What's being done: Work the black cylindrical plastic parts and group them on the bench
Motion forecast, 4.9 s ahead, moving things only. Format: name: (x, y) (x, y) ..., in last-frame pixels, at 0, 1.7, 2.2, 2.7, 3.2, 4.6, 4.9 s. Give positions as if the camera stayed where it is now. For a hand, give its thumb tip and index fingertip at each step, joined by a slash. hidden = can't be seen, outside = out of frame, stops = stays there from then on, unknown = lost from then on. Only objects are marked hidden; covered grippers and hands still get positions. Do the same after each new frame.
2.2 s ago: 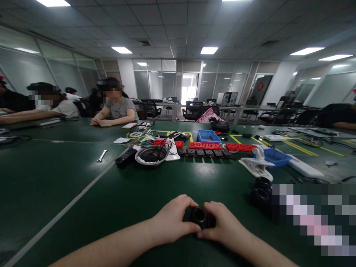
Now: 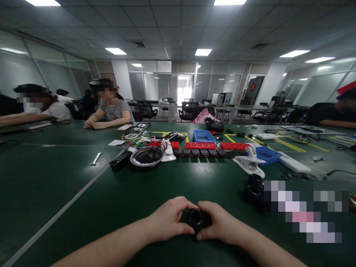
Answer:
black cylindrical plastic part: (195, 219) (192, 217) (193, 218) (184, 214) (191, 219) (194, 214) (194, 214)
left hand: (193, 235)/(199, 212) (194, 229)/(193, 212) (192, 230)/(193, 212) (193, 227)/(193, 212) (192, 215)/(184, 181) (194, 228)/(196, 203) (195, 226)/(192, 210)

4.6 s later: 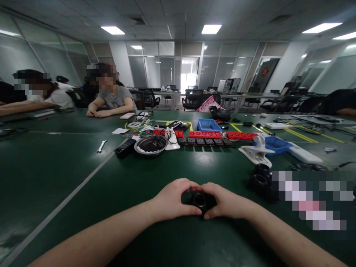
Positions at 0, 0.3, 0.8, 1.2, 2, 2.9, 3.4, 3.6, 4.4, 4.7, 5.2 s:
black cylindrical plastic part: (199, 201) (199, 201) (196, 201) (199, 200) (196, 202) (199, 206) (197, 202) (198, 205) (199, 207) (197, 202) (199, 210)
left hand: (199, 214)/(201, 190) (200, 211)/(197, 197) (197, 217)/(201, 194) (199, 215)/(200, 196) (200, 213)/(194, 194) (198, 219)/(200, 200) (199, 214)/(195, 198) (197, 220)/(199, 201) (197, 222)/(200, 203) (197, 217)/(196, 200) (196, 224)/(204, 204)
right hand: (205, 220)/(192, 194) (198, 217)/(200, 202) (198, 222)/(193, 200) (197, 217)/(201, 203) (192, 212)/(200, 205) (199, 228)/(195, 203) (190, 219)/(200, 202) (201, 227)/(197, 207) (204, 224)/(201, 210) (191, 221)/(201, 205) (205, 227)/(196, 210)

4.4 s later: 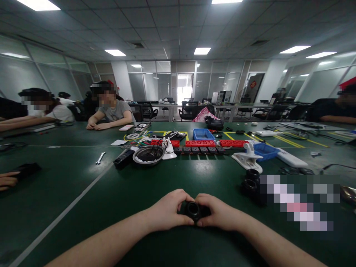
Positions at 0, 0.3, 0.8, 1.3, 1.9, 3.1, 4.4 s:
left hand: (192, 226)/(195, 207) (193, 221)/(191, 205) (191, 228)/(199, 207) (193, 223)/(193, 206) (194, 218)/(189, 202) (192, 228)/(197, 206) (193, 219)/(195, 202)
right hand: (200, 228)/(196, 215) (187, 227)/(197, 210) (201, 231)/(191, 215) (195, 232)/(191, 211) (187, 225)/(195, 207) (199, 228)/(196, 213) (196, 224)/(193, 207)

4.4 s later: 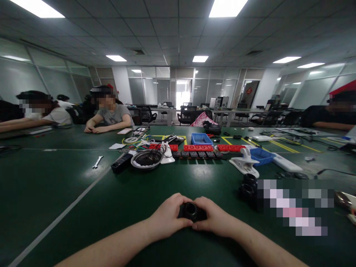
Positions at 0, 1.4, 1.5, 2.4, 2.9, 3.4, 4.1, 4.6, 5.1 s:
black cylindrical plastic part: (191, 211) (189, 213) (190, 214) (193, 212) (194, 214) (197, 216) (196, 215) (198, 218) (196, 220)
left hand: (191, 224)/(193, 206) (195, 236)/(192, 201) (193, 238)/(191, 205) (194, 226)/(188, 211) (195, 239)/(192, 207) (197, 234)/(194, 215) (199, 231)/(190, 216) (198, 239)/(190, 206) (195, 239)/(195, 222)
right hand: (193, 229)/(191, 213) (196, 206)/(195, 198) (194, 207)/(192, 198) (190, 222)/(192, 207) (194, 223)/(189, 195) (197, 233)/(188, 213) (194, 230)/(196, 210) (202, 233)/(195, 197) (201, 232)/(193, 214)

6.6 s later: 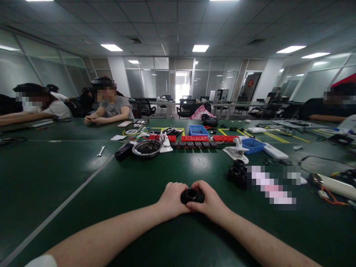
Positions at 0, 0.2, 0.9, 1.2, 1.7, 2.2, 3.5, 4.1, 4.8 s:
left hand: (195, 210)/(189, 196) (192, 212)/(192, 197) (192, 209)/(186, 198) (189, 211)/(188, 199) (193, 213)/(185, 199) (189, 214)/(189, 196) (190, 212)/(185, 196) (192, 211)/(184, 193) (191, 215)/(187, 188)
right hand: (190, 205)/(192, 192) (193, 205)/(187, 190) (187, 205)/(193, 193) (194, 206)/(187, 191) (188, 204)/(194, 194) (193, 211)/(187, 186) (189, 203)/(189, 191) (185, 205)/(191, 189) (187, 208)/(190, 182)

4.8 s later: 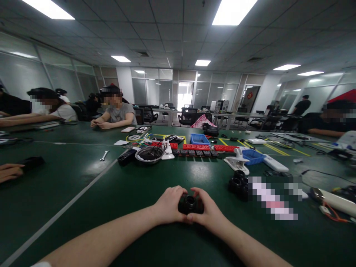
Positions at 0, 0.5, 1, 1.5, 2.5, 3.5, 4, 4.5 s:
left hand: (192, 224)/(188, 197) (189, 222)/(188, 205) (192, 229)/(187, 200) (189, 224)/(191, 207) (189, 224)/(188, 204) (189, 224)/(188, 199) (190, 225)/(187, 209) (192, 235)/(185, 208)
right hand: (188, 217)/(191, 190) (193, 215)/(186, 199) (190, 215)/(192, 190) (194, 218)/(186, 199) (194, 217)/(186, 199) (192, 221)/(190, 192) (191, 217)/(188, 201) (188, 219)/(194, 200)

